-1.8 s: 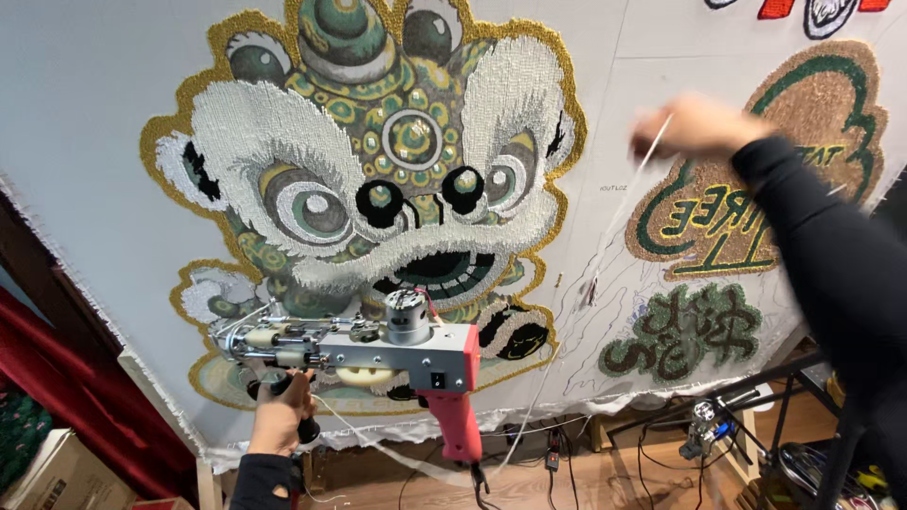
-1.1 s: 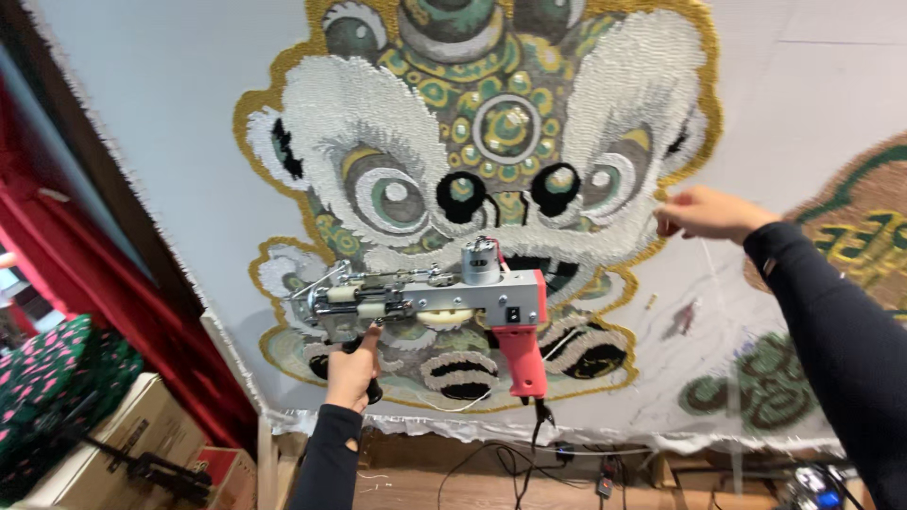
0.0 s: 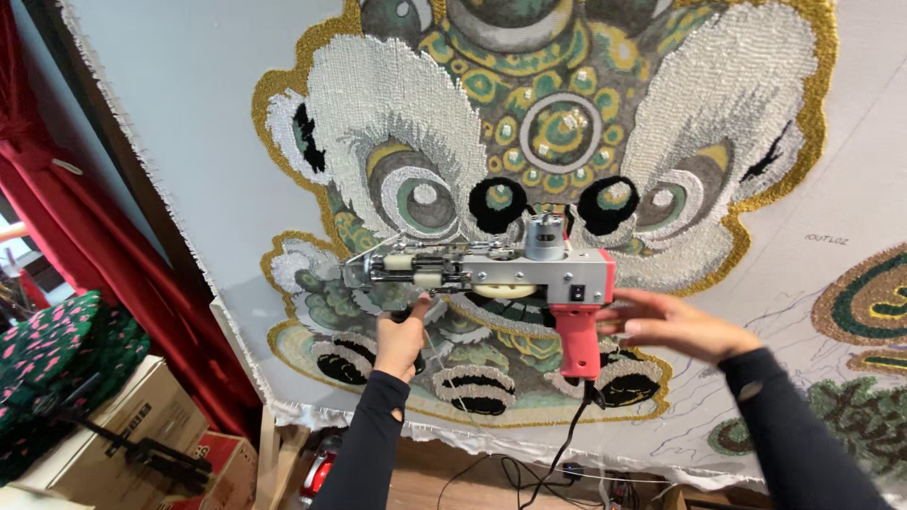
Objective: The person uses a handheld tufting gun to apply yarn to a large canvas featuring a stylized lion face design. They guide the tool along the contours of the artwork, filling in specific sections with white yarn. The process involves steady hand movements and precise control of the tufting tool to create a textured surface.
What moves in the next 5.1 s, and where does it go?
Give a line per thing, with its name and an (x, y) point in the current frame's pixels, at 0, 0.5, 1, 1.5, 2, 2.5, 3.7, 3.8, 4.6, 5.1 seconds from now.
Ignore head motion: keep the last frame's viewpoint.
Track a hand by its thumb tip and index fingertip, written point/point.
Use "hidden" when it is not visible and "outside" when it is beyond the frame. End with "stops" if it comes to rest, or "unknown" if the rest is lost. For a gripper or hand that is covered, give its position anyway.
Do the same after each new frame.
silver tufting gun with pink handle: (513, 276) (501, 273) (480, 290) (478, 310) (478, 318) (464, 337) (442, 271) stops
white yarn strand: (448, 375) (416, 349) (387, 324) (381, 340) (368, 353) (358, 377) (355, 323) stops
left hand: (425, 296)/(424, 314) (417, 272)/(409, 288) (401, 278)/(399, 270) (396, 296)/(397, 288) (392, 299)/(396, 294) (381, 319)/(385, 310) (381, 255)/(384, 265) (378, 254)/(382, 265) stops
right hand: (630, 326)/(606, 291) (535, 303)/(520, 316) (504, 324)/(505, 333) (507, 352)/(502, 364) (508, 367)/(497, 376) (489, 397)/(470, 399) (448, 327)/(439, 337) (441, 327)/(435, 337) (423, 316)/(418, 327) (432, 323)/(424, 335)

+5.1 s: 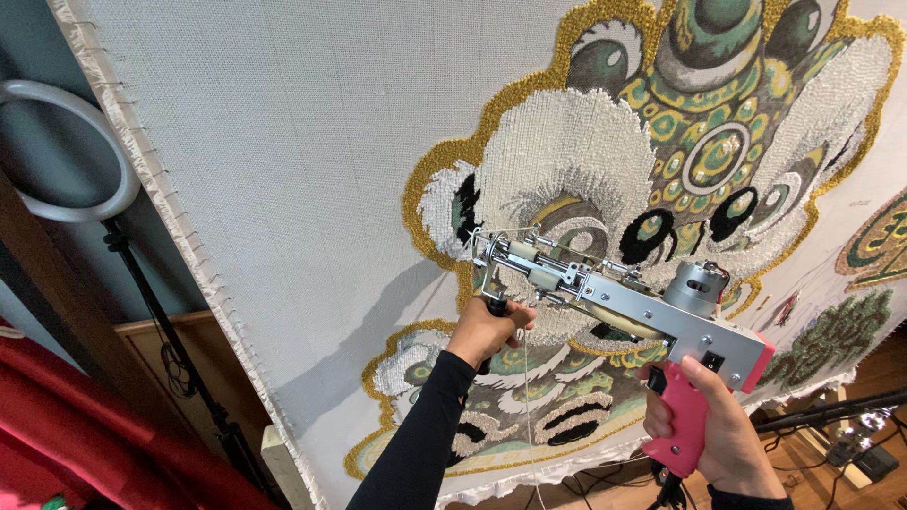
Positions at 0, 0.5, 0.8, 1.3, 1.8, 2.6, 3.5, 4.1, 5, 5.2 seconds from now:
silver tufting gun with pink handle: (632, 306) (631, 316) (631, 315) (633, 316) (644, 317) (645, 320) (630, 305) (635, 276) (663, 347) (693, 359)
white yarn strand: (527, 392) (533, 395) (535, 396) (537, 398) (538, 399) (538, 403) (538, 396) (541, 378) (549, 420) (579, 419)
left hand: (531, 310)/(523, 324) (539, 314)/(529, 328) (541, 316)/(530, 327) (542, 318)/(527, 331) (546, 326)/(535, 334) (546, 328)/(532, 338) (542, 320)/(534, 324) (541, 285)/(536, 291) (574, 342)/(562, 354) (587, 350)/(584, 339)
right hand: (689, 361)/(650, 376) (691, 376)/(647, 389) (690, 376)/(647, 390) (693, 377)/(648, 392) (703, 379)/(655, 390) (705, 381)/(657, 391) (692, 365)/(655, 381) (695, 340)/(661, 349) (731, 409)/(684, 419) (762, 419)/(713, 428)

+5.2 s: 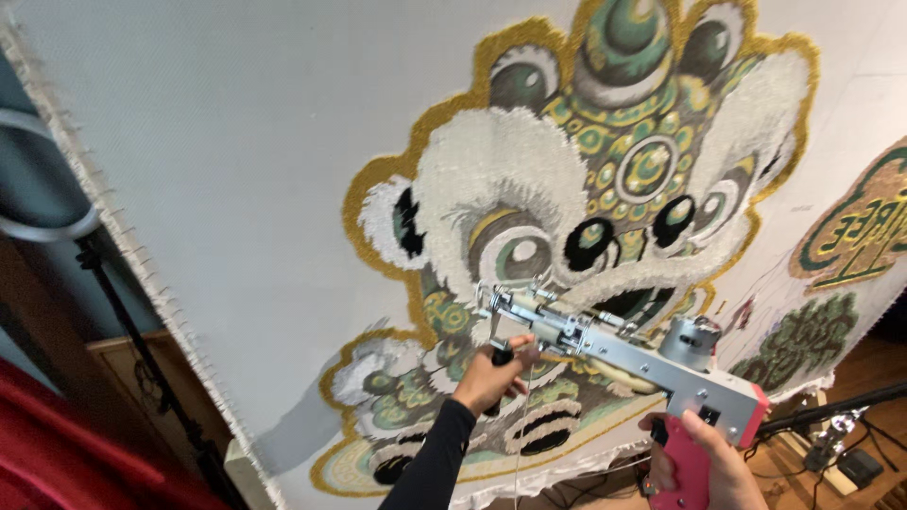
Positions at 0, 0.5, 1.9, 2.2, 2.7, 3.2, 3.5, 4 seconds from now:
silver tufting gun with pink handle: (628, 360) (665, 334) (652, 373) (649, 381) (646, 376) (665, 361) (691, 380) (687, 379)
white yarn strand: (524, 422) (569, 397) (559, 418) (553, 423) (553, 420) (594, 463) (609, 451) (602, 464)
left hand: (530, 355)/(532, 344) (581, 350)/(570, 340) (556, 379)/(553, 384) (549, 386)/(547, 389) (551, 383)/(547, 386) (588, 375)/(578, 370) (589, 381)/(585, 380) (590, 388)/(583, 385)
right hand: (688, 416)/(649, 426) (731, 391)/(697, 386) (718, 411)/(694, 380) (713, 404)/(680, 379) (742, 400)/(681, 384) (704, 430)/(650, 424) (841, 438)/(739, 434) (760, 426)/(734, 422)

